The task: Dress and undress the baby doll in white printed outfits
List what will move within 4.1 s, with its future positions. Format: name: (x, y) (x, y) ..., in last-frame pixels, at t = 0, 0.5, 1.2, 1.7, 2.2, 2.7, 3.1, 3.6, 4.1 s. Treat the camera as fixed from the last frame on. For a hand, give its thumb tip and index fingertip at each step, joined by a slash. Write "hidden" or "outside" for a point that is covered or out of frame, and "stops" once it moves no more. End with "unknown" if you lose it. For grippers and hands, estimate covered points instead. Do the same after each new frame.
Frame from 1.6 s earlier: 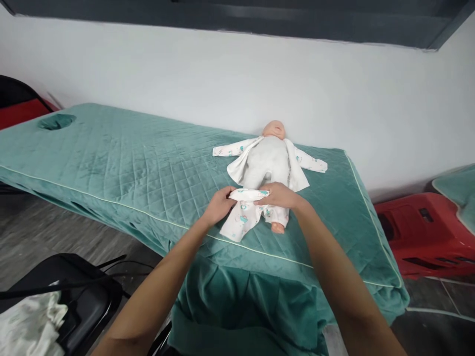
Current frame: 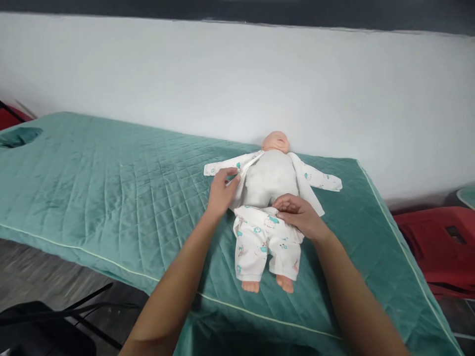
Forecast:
white printed baby pants: (268, 239) (265, 238) (266, 236) (269, 224) (266, 223) (265, 222) (265, 224) stops
left hand: (240, 178)/(240, 175) (230, 165)/(227, 172) (268, 202)/(262, 205) (254, 183)/(247, 190) (251, 180)/(243, 187) (254, 179)/(251, 183) (251, 179)/(247, 183) (248, 194)/(246, 191) (249, 193)/(245, 192)
right hand: (275, 215)/(274, 208) (268, 217)/(269, 214) (270, 208)/(270, 205) (289, 197)/(289, 193) (292, 189)/(293, 182) (285, 189)/(283, 185) (288, 195)/(290, 189) (292, 202)/(296, 201) (295, 206)/(297, 202)

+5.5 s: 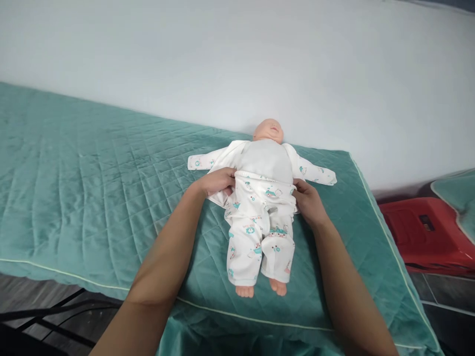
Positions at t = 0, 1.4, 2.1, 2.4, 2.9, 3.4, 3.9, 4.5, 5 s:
left hand: (236, 188)/(239, 187) (236, 187)/(246, 185) (239, 185)/(247, 184) (237, 184)/(242, 182) (237, 172)/(235, 167) (258, 184)/(255, 179) (256, 160)/(250, 162) (247, 160)/(241, 162) (240, 174)/(237, 173)
right hand: (287, 191)/(284, 186) (286, 187)/(286, 181) (287, 185)/(287, 182) (287, 187)/(287, 183) (293, 189)/(296, 185) (283, 194)/(288, 190) (279, 174)/(287, 182) (294, 165)/(299, 174) (287, 183)/(290, 180)

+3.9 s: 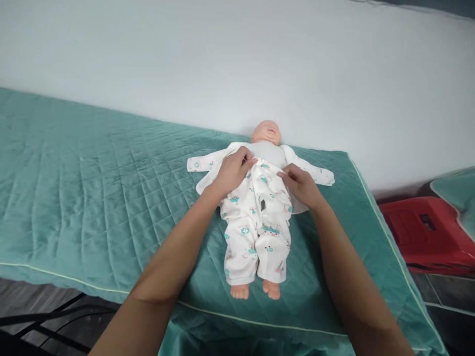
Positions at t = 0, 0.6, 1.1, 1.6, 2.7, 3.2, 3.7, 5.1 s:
white printed baby shirt: (218, 160) (218, 160) (218, 160) (218, 160) (218, 160) (218, 160) (218, 160) (231, 149)
left hand: (254, 161)/(249, 163) (246, 161)/(240, 163) (239, 175)/(236, 174) (242, 158)/(239, 161) (237, 176)/(238, 173) (236, 182)/(241, 176) (235, 183)/(239, 176) (250, 175)/(255, 168)
right hand: (278, 175)/(286, 183) (293, 166)/(298, 175) (286, 183)/(289, 180) (290, 177)/(287, 177) (286, 178)/(287, 179) (285, 183)/(285, 182) unknown

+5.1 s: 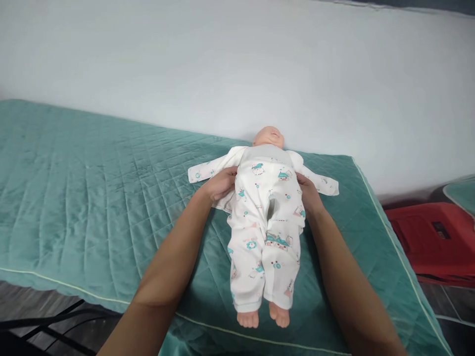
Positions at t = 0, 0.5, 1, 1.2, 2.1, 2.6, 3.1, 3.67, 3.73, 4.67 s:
white printed baby pants: (266, 227) (261, 225) (259, 225) (261, 226) (261, 227) (258, 228) (259, 226) (260, 220) (260, 220) (260, 213)
white printed baby shirt: (226, 162) (226, 163) (225, 163) (224, 162) (216, 164) stops
left hand: (250, 183)/(255, 176) (251, 184)/(254, 177) (251, 174)/(254, 176) (252, 172)/(255, 173) (246, 179)/(249, 175) (249, 165)/(249, 165) (257, 161)/(251, 163) (254, 157)/(252, 160) (253, 158)/(251, 160) (241, 165)/(247, 160)
right hand: (285, 181)/(286, 181) (280, 186)/(278, 183) (278, 184)/(277, 180) (278, 181)/(277, 178) (291, 176)/(292, 176) (282, 178)/(285, 178) (278, 164)/(284, 173) stops

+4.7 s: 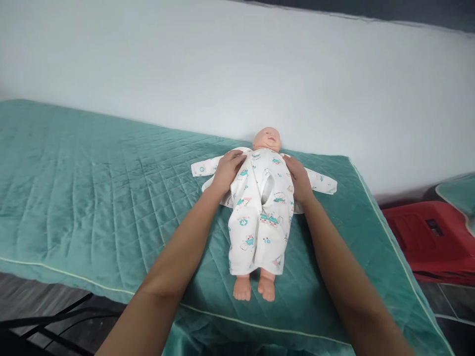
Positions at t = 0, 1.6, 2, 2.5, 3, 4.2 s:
white printed baby pants: (260, 209) (269, 206) (267, 209) (264, 212) (267, 215) (268, 216)
white printed baby shirt: (216, 165) (226, 161) stops
left hand: (243, 163)/(248, 158) (247, 169)/(255, 171) (251, 174)/(256, 173) (252, 179)/(252, 177) (250, 181)/(250, 175) (246, 173)/(253, 177)

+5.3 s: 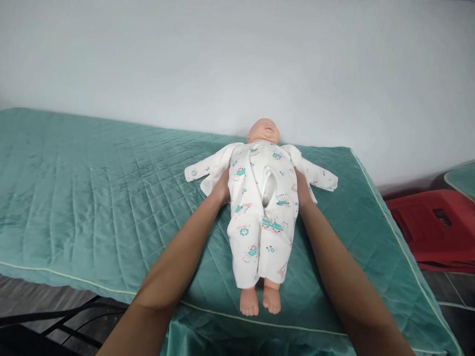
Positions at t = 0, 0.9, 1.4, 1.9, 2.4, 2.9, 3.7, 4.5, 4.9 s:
white printed baby pants: (263, 210) (259, 212) (260, 213) (258, 215) (257, 218) (261, 217) (264, 212) (272, 232) (266, 224)
white printed baby shirt: (220, 161) (220, 174) stops
right hand: (280, 174)/(277, 170) (268, 191)/(256, 187) (267, 192)/(257, 192) (263, 192)/(256, 192) (270, 206)/(260, 206) (258, 289)/(254, 285) (287, 270)/(282, 266) (308, 313)/(303, 316) (301, 307)/(294, 307)

